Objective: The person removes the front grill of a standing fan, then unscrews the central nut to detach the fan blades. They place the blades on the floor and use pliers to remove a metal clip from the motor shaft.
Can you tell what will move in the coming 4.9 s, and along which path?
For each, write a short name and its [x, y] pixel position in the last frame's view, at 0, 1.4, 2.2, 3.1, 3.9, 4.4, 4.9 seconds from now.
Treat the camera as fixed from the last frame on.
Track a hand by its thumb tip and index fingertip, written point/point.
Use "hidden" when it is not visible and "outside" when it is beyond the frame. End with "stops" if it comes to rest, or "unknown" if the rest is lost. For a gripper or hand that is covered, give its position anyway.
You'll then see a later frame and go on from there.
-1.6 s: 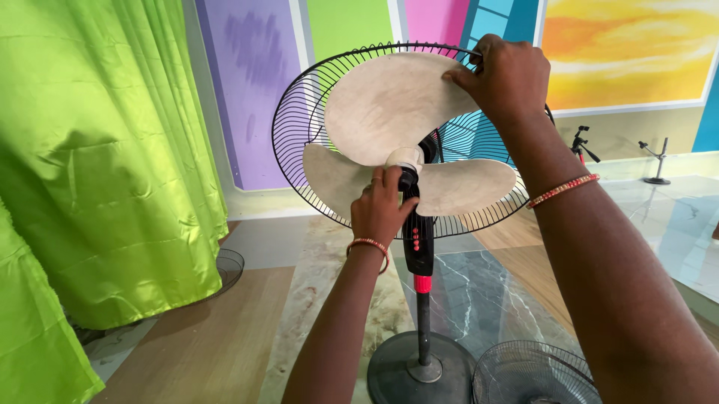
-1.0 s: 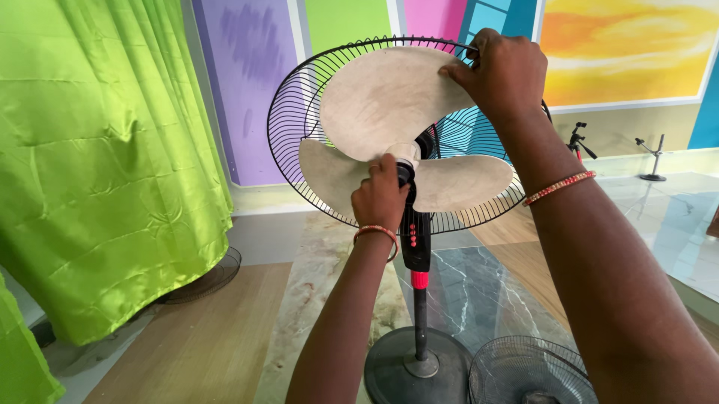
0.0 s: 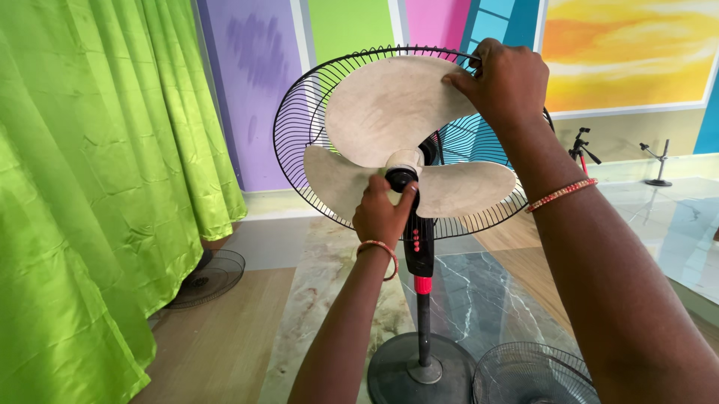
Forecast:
left hand: [414, 187]/[388, 188] [415, 185]/[390, 190] [417, 188]/[390, 178] [409, 186]/[393, 177] [408, 187]/[391, 180] [403, 168]/[413, 201] [406, 191]/[392, 174]

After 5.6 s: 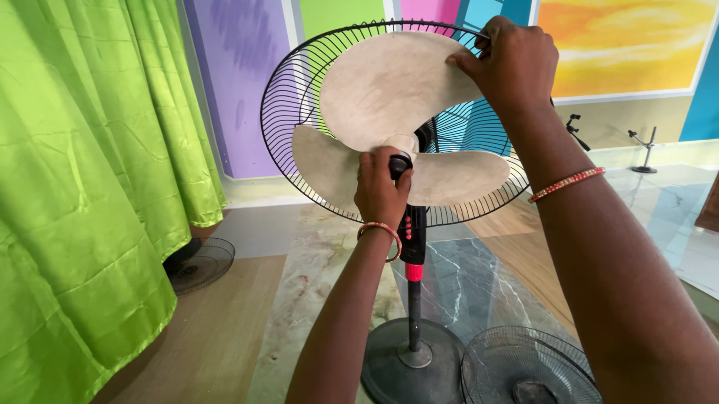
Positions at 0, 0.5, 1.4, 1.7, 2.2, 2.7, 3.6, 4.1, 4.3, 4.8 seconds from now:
left hand: [411, 172]/[394, 156] [400, 171]/[377, 169] [404, 181]/[402, 157] [401, 185]/[415, 165] [406, 174]/[382, 170] [405, 181]/[402, 167] [406, 177]/[386, 162] [398, 162]/[405, 187] [408, 174]/[385, 178] [403, 156]/[401, 185]

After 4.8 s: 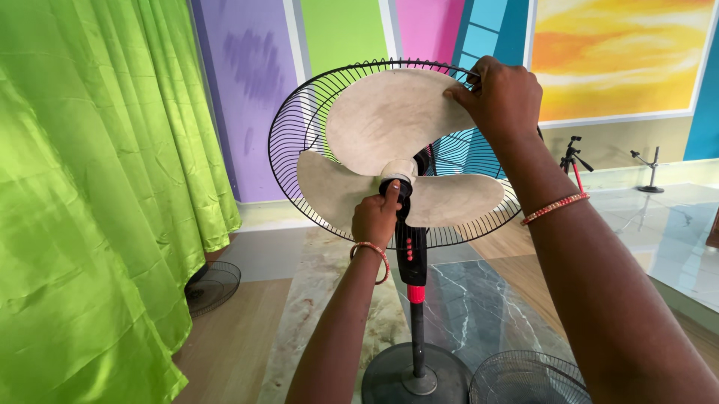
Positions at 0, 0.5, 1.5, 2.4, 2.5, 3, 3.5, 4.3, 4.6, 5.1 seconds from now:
left hand: [398, 182]/[397, 209] [401, 203]/[395, 186] [400, 188]/[391, 211] [397, 185]/[401, 211] [403, 190]/[393, 206] [403, 190]/[391, 214] [385, 201]/[387, 188] [399, 199]/[381, 200] [408, 205]/[381, 202] [407, 195]/[387, 212]

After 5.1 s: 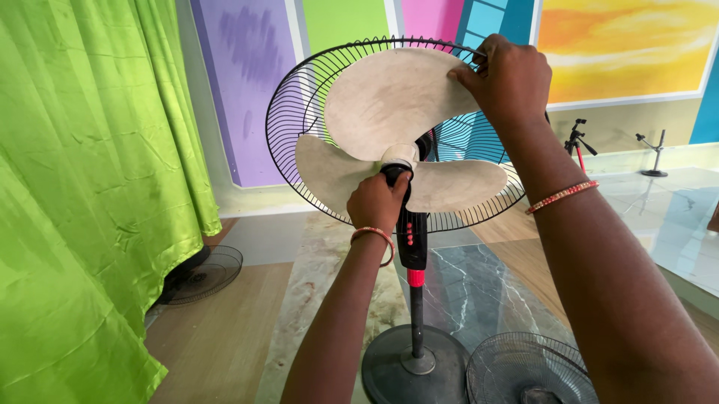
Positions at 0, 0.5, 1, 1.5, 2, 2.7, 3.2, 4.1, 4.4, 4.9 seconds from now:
left hand: [409, 176]/[389, 193] [404, 175]/[382, 183] [403, 169]/[394, 195] [400, 193]/[378, 187] [408, 174]/[386, 188] [366, 82]/[336, 46] [358, 99]/[330, 66] [340, 109]/[319, 80] stops
right hand: [453, 71]/[483, 61] [455, 70]/[486, 60] [453, 72]/[484, 62] [456, 74]/[487, 62] [460, 71]/[492, 60] [462, 70]/[492, 58] [425, 156]/[445, 155] [415, 162]/[425, 182] [406, 167]/[421, 185] [403, 187]/[430, 181]

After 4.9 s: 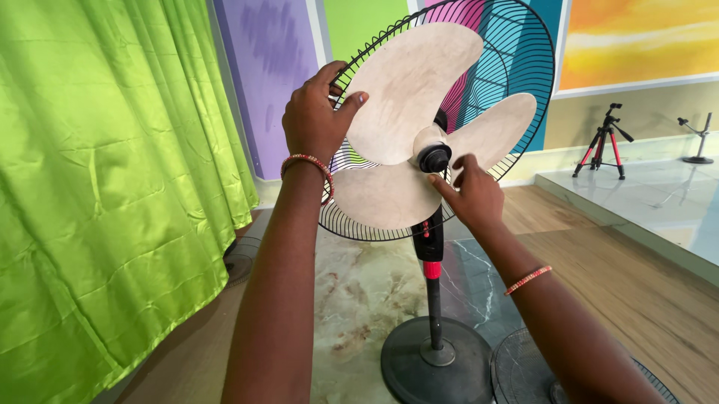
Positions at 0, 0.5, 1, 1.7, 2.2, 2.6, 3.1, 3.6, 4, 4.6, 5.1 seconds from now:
right hand: [431, 178]/[458, 171] [447, 149]/[438, 190] [422, 162]/[452, 165] [437, 151]/[442, 185] [423, 173]/[449, 162] [441, 150]/[444, 179] [444, 151]/[433, 192] [422, 165]/[449, 177] [429, 162]/[450, 177] [435, 159]/[451, 169] [439, 165]/[447, 169]

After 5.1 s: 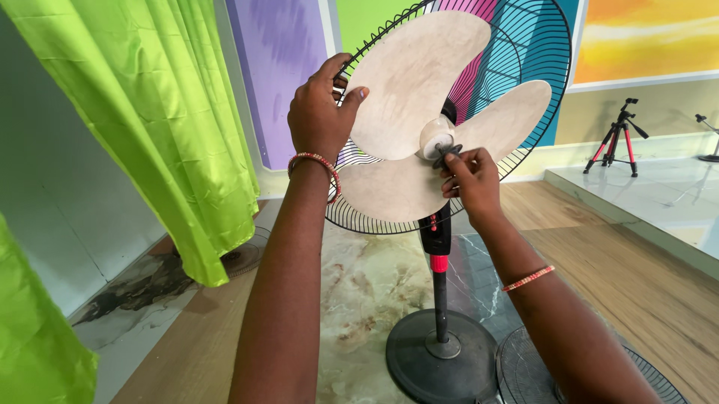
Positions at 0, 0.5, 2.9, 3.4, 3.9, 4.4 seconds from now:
black round blade nut: [447, 155] [466, 195] outside outside outside hidden
right hand: [450, 158]/[458, 163] [483, 197]/[462, 203] outside outside/[471, 402] [472, 314]/[470, 310] [457, 196]/[467, 177]

